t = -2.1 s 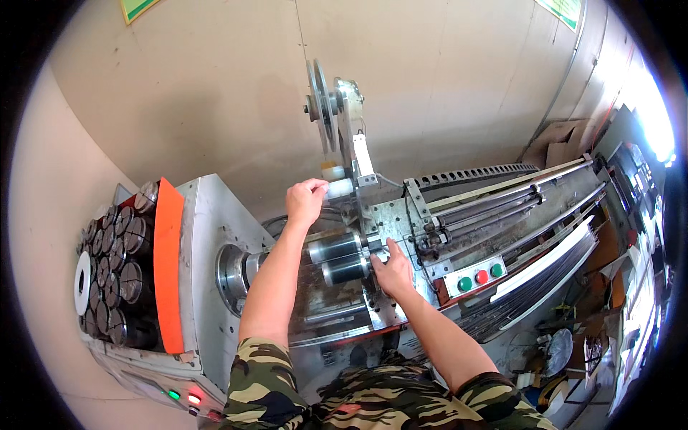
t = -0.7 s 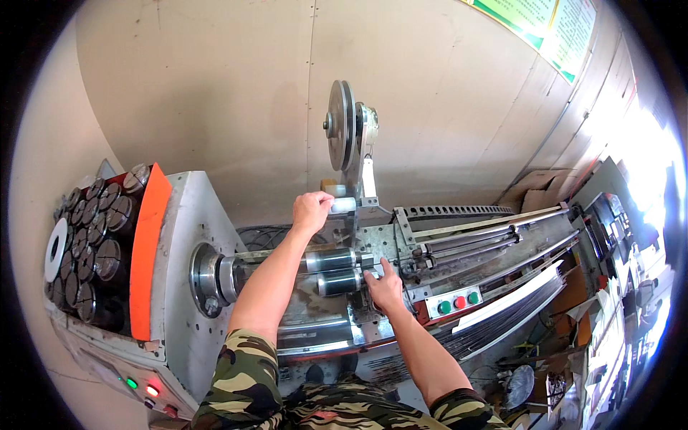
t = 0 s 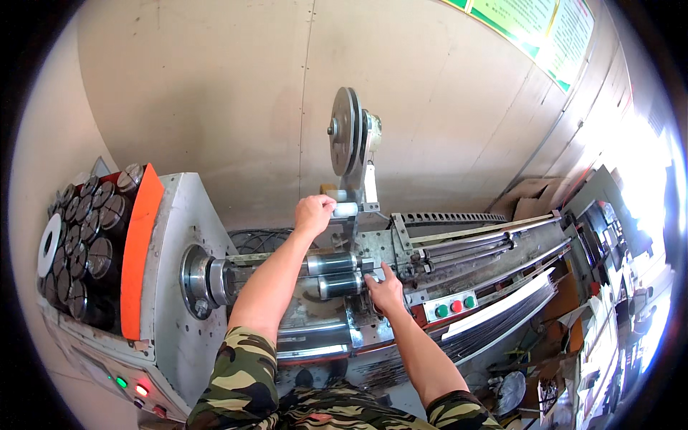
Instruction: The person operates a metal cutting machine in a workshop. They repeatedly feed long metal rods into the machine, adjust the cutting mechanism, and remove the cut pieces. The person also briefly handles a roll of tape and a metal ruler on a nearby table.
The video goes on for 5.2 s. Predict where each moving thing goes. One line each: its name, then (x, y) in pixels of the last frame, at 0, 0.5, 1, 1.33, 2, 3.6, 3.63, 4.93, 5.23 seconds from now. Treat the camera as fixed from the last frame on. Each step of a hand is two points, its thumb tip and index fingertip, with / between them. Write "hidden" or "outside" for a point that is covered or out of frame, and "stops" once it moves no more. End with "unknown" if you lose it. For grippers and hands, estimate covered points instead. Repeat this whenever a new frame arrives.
left hand: (333, 205)/(333, 203) (320, 229)/(317, 222) (296, 282)/(305, 262) (298, 278)/(305, 259) (297, 268)/(305, 249) (288, 276)/(298, 259) stops
right hand: (366, 277)/(384, 266) (369, 278)/(387, 264) (369, 276)/(388, 262) (368, 272)/(387, 262) (368, 262)/(387, 251) (360, 272)/(375, 259) stops

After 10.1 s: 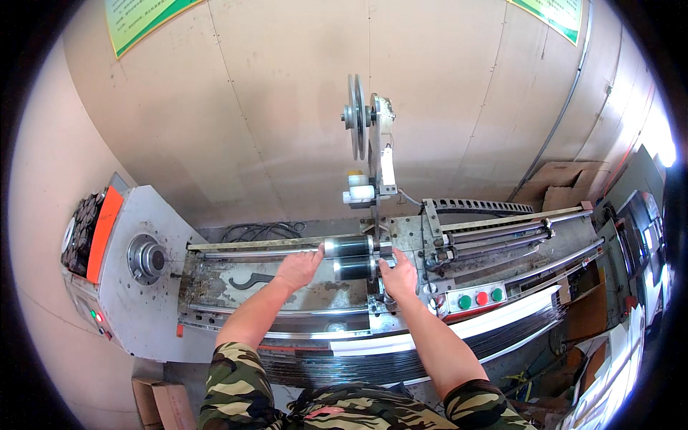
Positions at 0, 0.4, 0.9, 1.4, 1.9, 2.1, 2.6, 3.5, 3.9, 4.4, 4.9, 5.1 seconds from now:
sliding carriage with twin rollers: (377, 255) (377, 257) (377, 259) (376, 260) (376, 260) (376, 260) (374, 260) (372, 262) (374, 264) (376, 267) (377, 272) (376, 273)
left hand: (310, 265)/(321, 246) (311, 267)/(322, 248) (312, 267)/(322, 249) (312, 268)/(322, 249) (314, 268)/(324, 249) (314, 268)/(323, 249) (311, 268)/(320, 250) (310, 270)/(319, 252) (312, 272)/(322, 253) (316, 276)/(324, 258) (317, 280)/(326, 261) (318, 281)/(326, 262)

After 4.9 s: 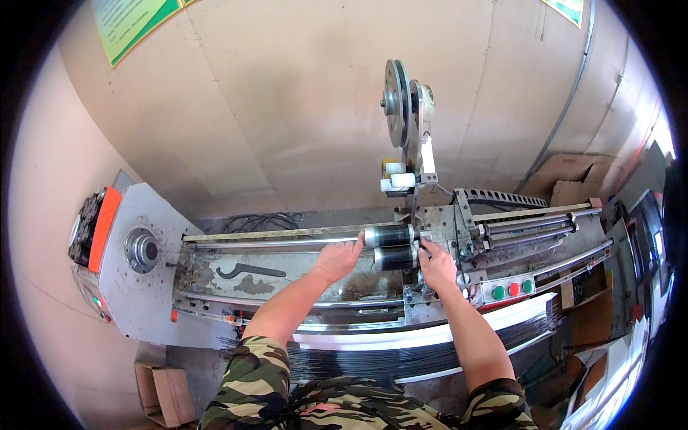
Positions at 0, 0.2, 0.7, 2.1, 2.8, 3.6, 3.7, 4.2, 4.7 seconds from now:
thin dark rod: hidden hidden hidden hidden hidden (304, 231) (332, 225) (408, 300) (397, 320)
sliding carriage with twin rollers: (417, 245) (417, 246) (417, 250) (414, 245) (404, 220) stops
left hand: (350, 256)/(359, 235) (351, 257)/(359, 237) (353, 259)/(362, 239) (356, 254)/(365, 233) (365, 241)/(374, 221) (332, 234)/(340, 214) (315, 236)/(323, 217) (193, 290)/(197, 289) (256, 318)/(260, 310)
right hand: (421, 252)/(424, 243) (421, 253)/(424, 244) (423, 256)/(425, 247) (425, 252)/(425, 242) (400, 342)/(411, 332) (336, 242)/(338, 231) (334, 230)/(337, 222) (410, 301)/(412, 296) (399, 326)/(401, 316)

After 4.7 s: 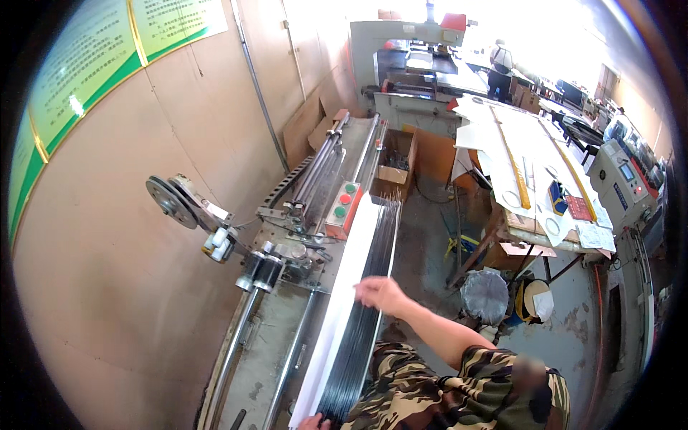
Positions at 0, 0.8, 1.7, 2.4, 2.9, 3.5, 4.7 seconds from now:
thin dark rod: (358, 290) (514, 119) (535, 157) (523, 131) hidden hidden hidden
small bunch of thin dark rods: hidden (497, 116) (497, 116) (516, 120) (458, 33) (361, 198) (359, 290)
left hand: (329, 421)/(323, 417) (423, 276)/(419, 268) (413, 170)/(411, 169) (424, 158)/(421, 157) (406, 137)/(400, 127) (358, 235)/(353, 239) (359, 355)/(356, 354)
right hand: (363, 289)/(356, 286) (500, 149)/(504, 137) (512, 142)/(514, 146) (524, 130)/(524, 133) (461, 16)/(459, 14) (360, 143)/(357, 148) (380, 232)/(379, 231)

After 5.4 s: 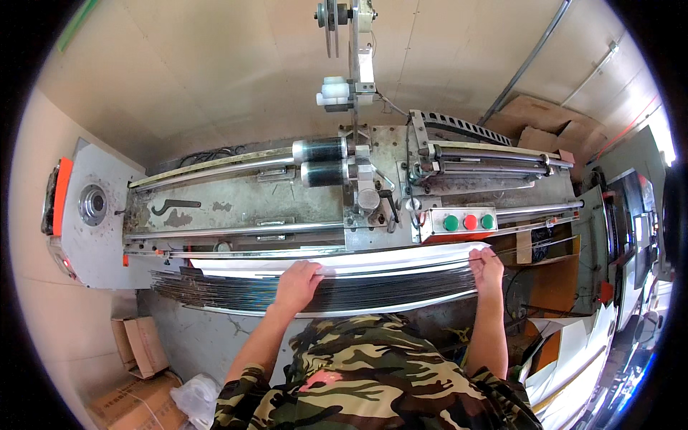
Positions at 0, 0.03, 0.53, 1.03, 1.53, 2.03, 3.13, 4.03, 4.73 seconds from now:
small bunch of thin dark rods: (396, 268) (396, 266) (342, 250) hidden hidden hidden hidden hidden hidden
thin metal rod: hidden hidden hidden (385, 187) (388, 198) (360, 160) (366, 158) (377, 158) (380, 161)
left hand: (320, 278)/(318, 272) (321, 277)/(320, 271) (304, 259)/(301, 257) (320, 134)/(315, 132) (340, 146)/(347, 158) (344, 158)/(345, 151) (330, 171)/(328, 168) (330, 159)/(328, 148) (332, 178)/(335, 165)
right hand: (482, 250)/(479, 249) (484, 248)/(481, 247) (377, 251)/(381, 238) (335, 199)/(343, 200) (337, 212)/(350, 215) (345, 175)/(354, 177) (383, 158)/(386, 159) (395, 160)/(398, 159) (397, 164)/(401, 141)

